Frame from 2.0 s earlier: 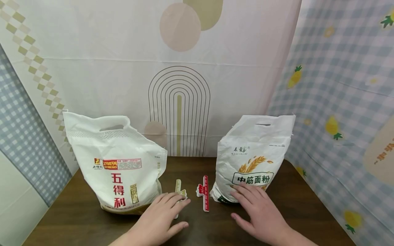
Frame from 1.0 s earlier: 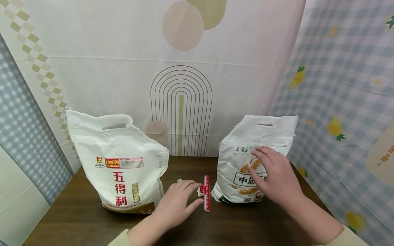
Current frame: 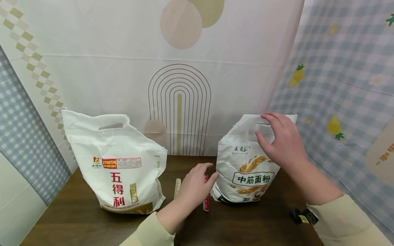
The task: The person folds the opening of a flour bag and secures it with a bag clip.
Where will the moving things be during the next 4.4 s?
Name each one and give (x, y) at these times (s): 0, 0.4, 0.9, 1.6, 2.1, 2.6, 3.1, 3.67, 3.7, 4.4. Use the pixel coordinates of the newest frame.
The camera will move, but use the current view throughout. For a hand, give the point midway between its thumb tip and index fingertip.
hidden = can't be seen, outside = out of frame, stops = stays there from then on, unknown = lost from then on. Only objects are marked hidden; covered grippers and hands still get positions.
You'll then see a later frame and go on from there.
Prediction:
left hand: (217, 168) (221, 160) (224, 157) (226, 157) (226, 158) (225, 159) (227, 155) (233, 151) stops
right hand: (261, 124) (257, 119) (255, 119) (249, 124) (253, 129) (261, 130) (263, 132) (262, 134) (262, 134) (267, 138)

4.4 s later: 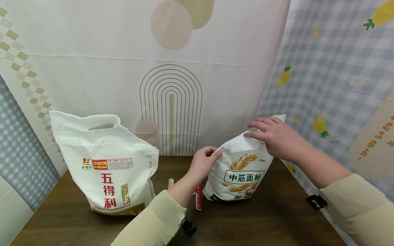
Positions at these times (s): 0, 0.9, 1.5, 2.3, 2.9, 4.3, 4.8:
left hand: (223, 152) (224, 151) (223, 152) (219, 152) (211, 156) (196, 189) (196, 189)
right hand: (256, 137) (245, 140) stops

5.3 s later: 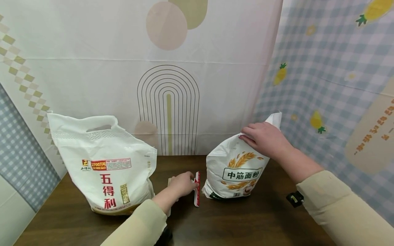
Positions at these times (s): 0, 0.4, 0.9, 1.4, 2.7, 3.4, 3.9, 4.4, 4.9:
red bag clip: (197, 189) (196, 188) (197, 186) (196, 182) (196, 171) (195, 165) (197, 160) (204, 158) (206, 157)
left hand: (197, 181) (196, 184) (193, 183) (193, 177) (194, 168) (194, 162) (196, 158) (203, 155) (207, 154)

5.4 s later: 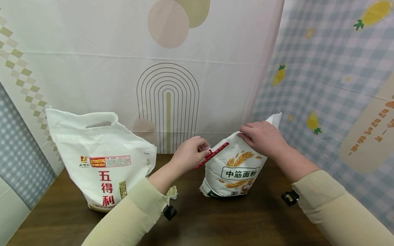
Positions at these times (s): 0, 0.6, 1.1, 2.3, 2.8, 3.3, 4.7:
red bag clip: (212, 154) (217, 151) (217, 151) (221, 149) stops
left hand: (211, 151) (216, 149) (216, 148) (220, 146) (220, 145) (220, 144) (219, 141)

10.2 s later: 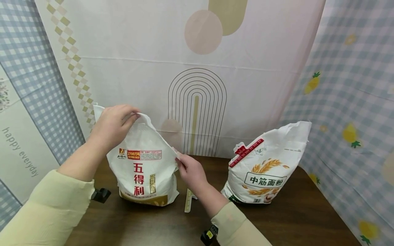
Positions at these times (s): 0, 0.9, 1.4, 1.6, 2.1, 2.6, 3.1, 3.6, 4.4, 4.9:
left hand: (142, 114) (150, 131) (148, 135) (148, 136) (148, 137) (145, 136) stops
right hand: (176, 156) (174, 159) (174, 161) (173, 161) (174, 157) (175, 160) (176, 161) (176, 161) (186, 170) (196, 181)

